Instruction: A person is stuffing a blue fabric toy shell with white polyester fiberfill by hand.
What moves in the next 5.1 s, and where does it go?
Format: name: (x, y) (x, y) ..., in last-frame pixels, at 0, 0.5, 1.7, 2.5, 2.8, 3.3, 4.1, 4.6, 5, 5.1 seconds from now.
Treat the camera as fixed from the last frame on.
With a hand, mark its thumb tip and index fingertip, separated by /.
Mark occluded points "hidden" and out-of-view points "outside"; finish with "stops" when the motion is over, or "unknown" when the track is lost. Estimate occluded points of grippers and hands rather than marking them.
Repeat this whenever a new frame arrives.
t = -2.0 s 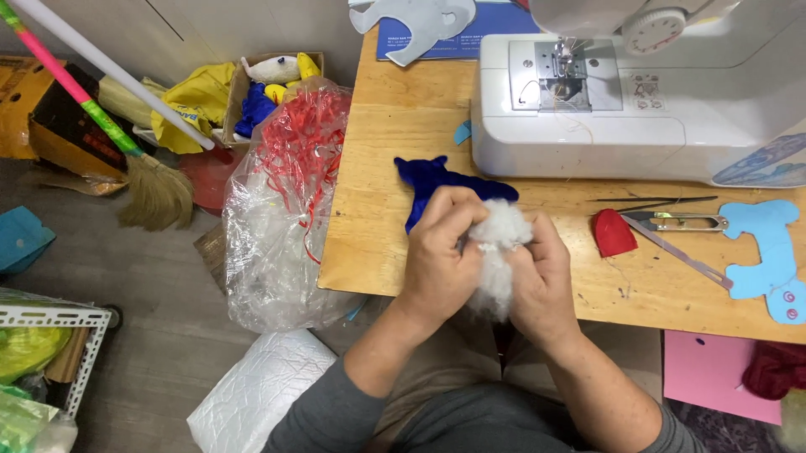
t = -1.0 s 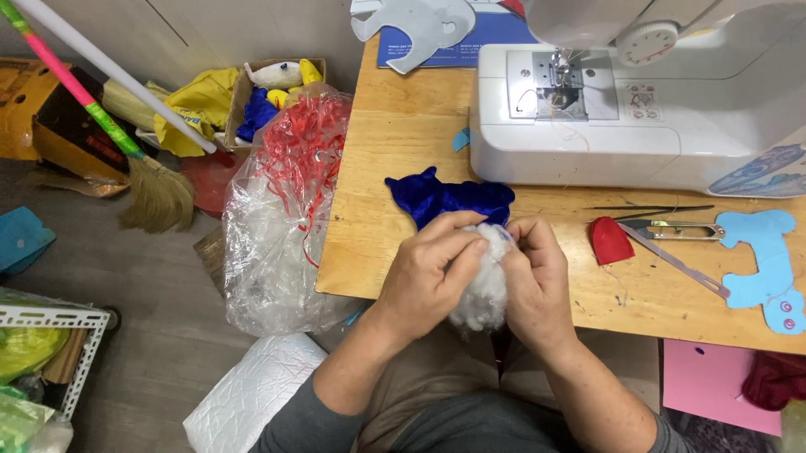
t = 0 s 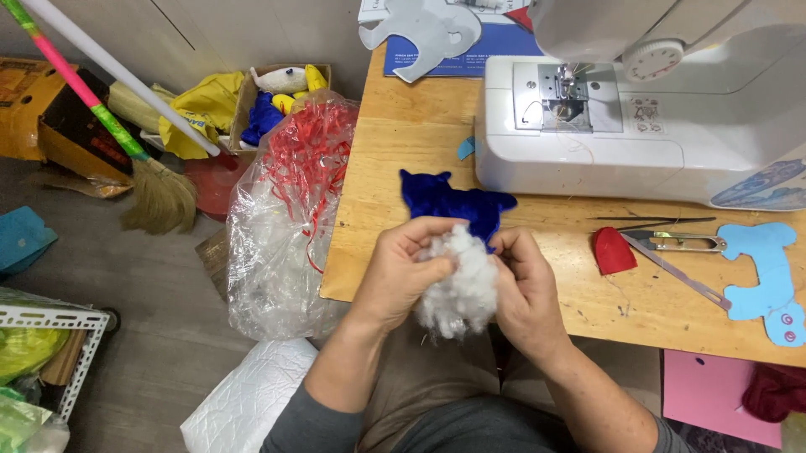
white fiberfill clump: (460, 283) (466, 276) (454, 286) (466, 258) (474, 268) (483, 262) (476, 249) (489, 255) (478, 252) (467, 255)
left hand: (462, 263)/(462, 224) (452, 246)/(458, 214) (479, 260)/(476, 230) (452, 267)/(440, 223) (466, 262)/(473, 250) (479, 244)/(488, 241) (476, 257)/(474, 254) (467, 256)/(488, 254) (467, 254)/(465, 253) (460, 251)/(454, 227)
right hand: (493, 252)/(490, 254) (484, 264)/(486, 262) (488, 264)/(485, 265) (505, 260)/(498, 252) (501, 263)/(496, 260) (501, 265)/(492, 263) (493, 262)/(488, 266) (507, 260)/(498, 258) (490, 267)/(489, 268) (485, 272)/(486, 273)

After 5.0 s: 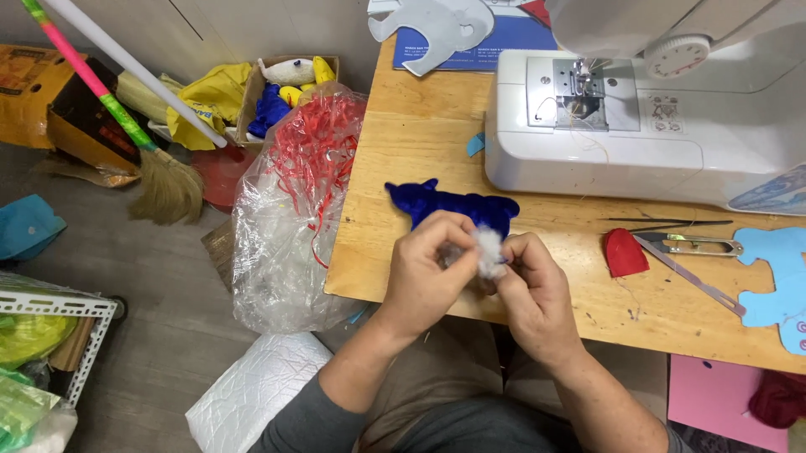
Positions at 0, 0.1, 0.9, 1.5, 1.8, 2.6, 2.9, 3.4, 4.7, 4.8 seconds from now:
blue velvet toy shell: (456, 208) (464, 210) (454, 204) (487, 207) (476, 211) (476, 229) (479, 228) (498, 241) (470, 268) (468, 255)
left hand: (475, 253)/(472, 252) (467, 250)/(462, 226) (488, 253)/(471, 237) (487, 236)/(480, 210) (487, 235)/(472, 186) (462, 255)/(434, 197) (482, 256)/(467, 248) (479, 254)/(490, 220) (459, 269)/(454, 256) (460, 258)/(448, 244)
right hand: (498, 267)/(497, 268) (492, 272)/(494, 273) (497, 264)/(494, 264) (487, 277)/(490, 282) (465, 294)/(469, 296) (474, 278)/(482, 284) (490, 246)/(476, 229) (505, 244)/(495, 197) (448, 283)/(425, 229) (447, 271)/(428, 220)

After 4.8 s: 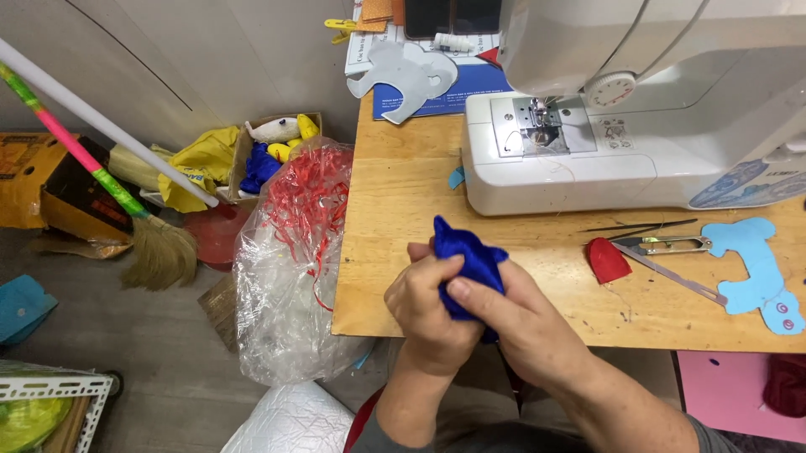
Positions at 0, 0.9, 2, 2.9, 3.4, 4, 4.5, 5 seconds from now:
blue velvet toy shell: (470, 271) (492, 268) (488, 244) (527, 280) (563, 308) (579, 337) (593, 346) (592, 350)
left hand: (462, 274)/(450, 262) (470, 247)/(468, 230) (429, 228)/(452, 213) (479, 267)/(494, 239) (541, 296)/(547, 265) (558, 332)/(556, 301) (574, 352)/(591, 297) (563, 342)/(587, 293)
right hand: (453, 286)/(429, 245) (491, 287)/(512, 228) (687, 322)/(676, 317) (608, 334)/(588, 290) (619, 352)/(612, 328) (647, 350)/(605, 327) (656, 355)/(622, 335) (652, 367)/(627, 343)

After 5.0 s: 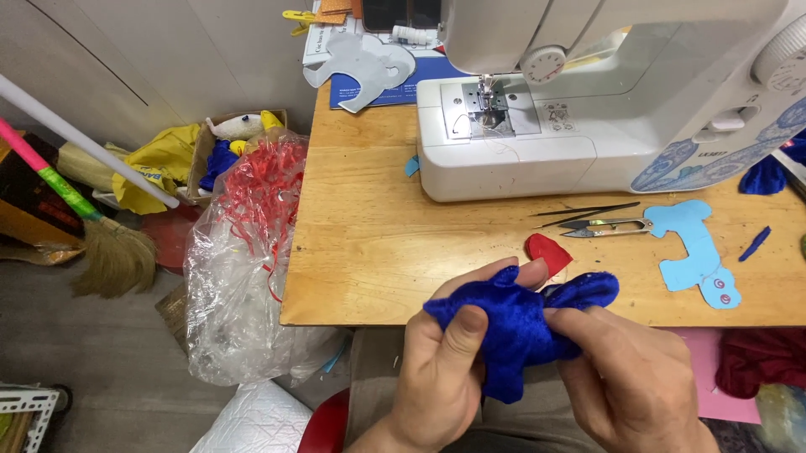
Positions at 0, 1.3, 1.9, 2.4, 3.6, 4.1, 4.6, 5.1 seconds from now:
blue velvet toy shell: (516, 322) (508, 283) (527, 297) (503, 288) (510, 286) (524, 292) (502, 281) (514, 293)
left hand: (476, 309)/(509, 264) (486, 309)/(484, 239) (510, 307)/(505, 255) (467, 284)/(467, 241) (490, 283)/(488, 245) (497, 302)/(479, 249) (454, 272)/(458, 231) (482, 286)/(480, 243)
right hand: (578, 340)/(554, 316) (564, 307)/(544, 275) (574, 309)/(555, 289) (554, 317)/(533, 280) (581, 302)/(539, 273) (570, 311)/(555, 284) (567, 311)/(535, 272) (553, 313)/(533, 285)

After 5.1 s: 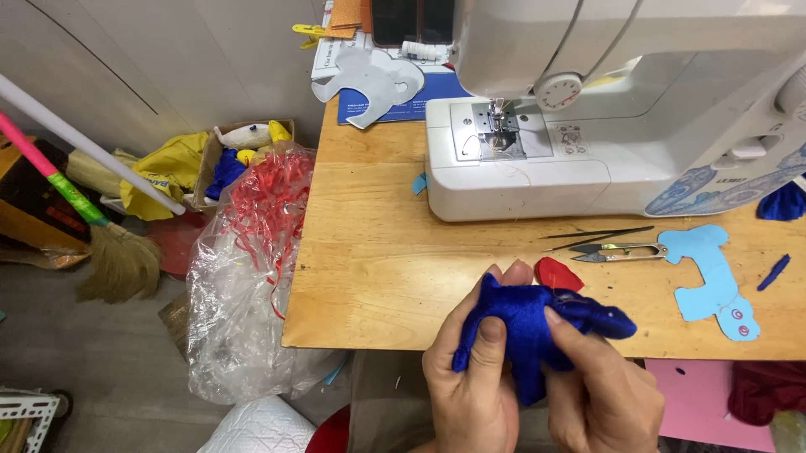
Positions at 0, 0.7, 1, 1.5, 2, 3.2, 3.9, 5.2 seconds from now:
blue velvet toy shell: (529, 327) (542, 344) (535, 341) (532, 333) (523, 326) (547, 338) (522, 327) (521, 331)
left hand: (496, 322)/(494, 274) (515, 340)/(521, 290) (510, 348)/(491, 289) (504, 333)/(497, 288) (486, 312)/(490, 288) (517, 334)/(519, 284) (488, 303)/(487, 300) (482, 309)/(481, 283)
right hand: (569, 346)/(548, 317) (576, 365)/(558, 346) (566, 365)/(550, 328) (565, 356)/(557, 326) (591, 361)/(554, 317) (598, 354)/(580, 327) (574, 347)/(548, 318) (571, 360)/(546, 323)

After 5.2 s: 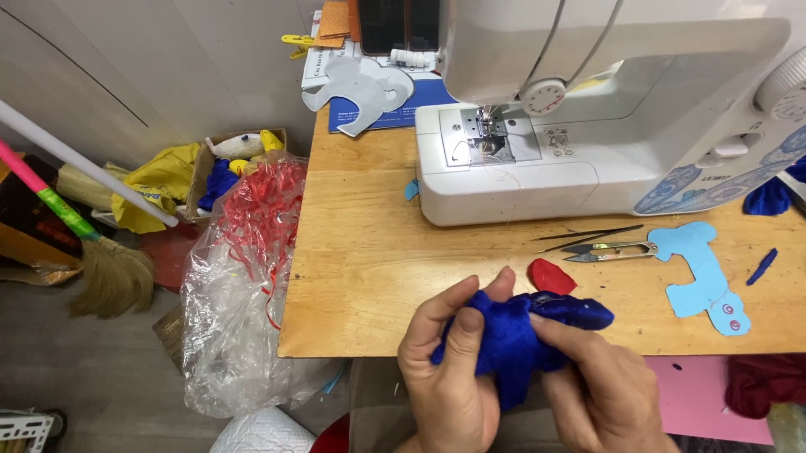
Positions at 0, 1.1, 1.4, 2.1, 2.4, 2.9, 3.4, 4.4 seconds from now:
blue velvet toy shell: (514, 335) (520, 326) (520, 330) (532, 339) (525, 309) (506, 299) (501, 301) (489, 305)
left hand: (475, 315)/(473, 288) (500, 302)/(499, 284) (502, 302)/(498, 295) (496, 367)/(515, 258) (506, 299)/(491, 272) (476, 285)/(466, 270) (475, 287)/(465, 277) (462, 279)/(455, 254)
right hand: (565, 362)/(539, 326) (597, 359)/(557, 314) (589, 361)/(552, 318) (583, 360)/(553, 313) (570, 360)/(568, 316) (565, 357)/(562, 308) (573, 351)/(549, 322) (571, 371)/(543, 327)

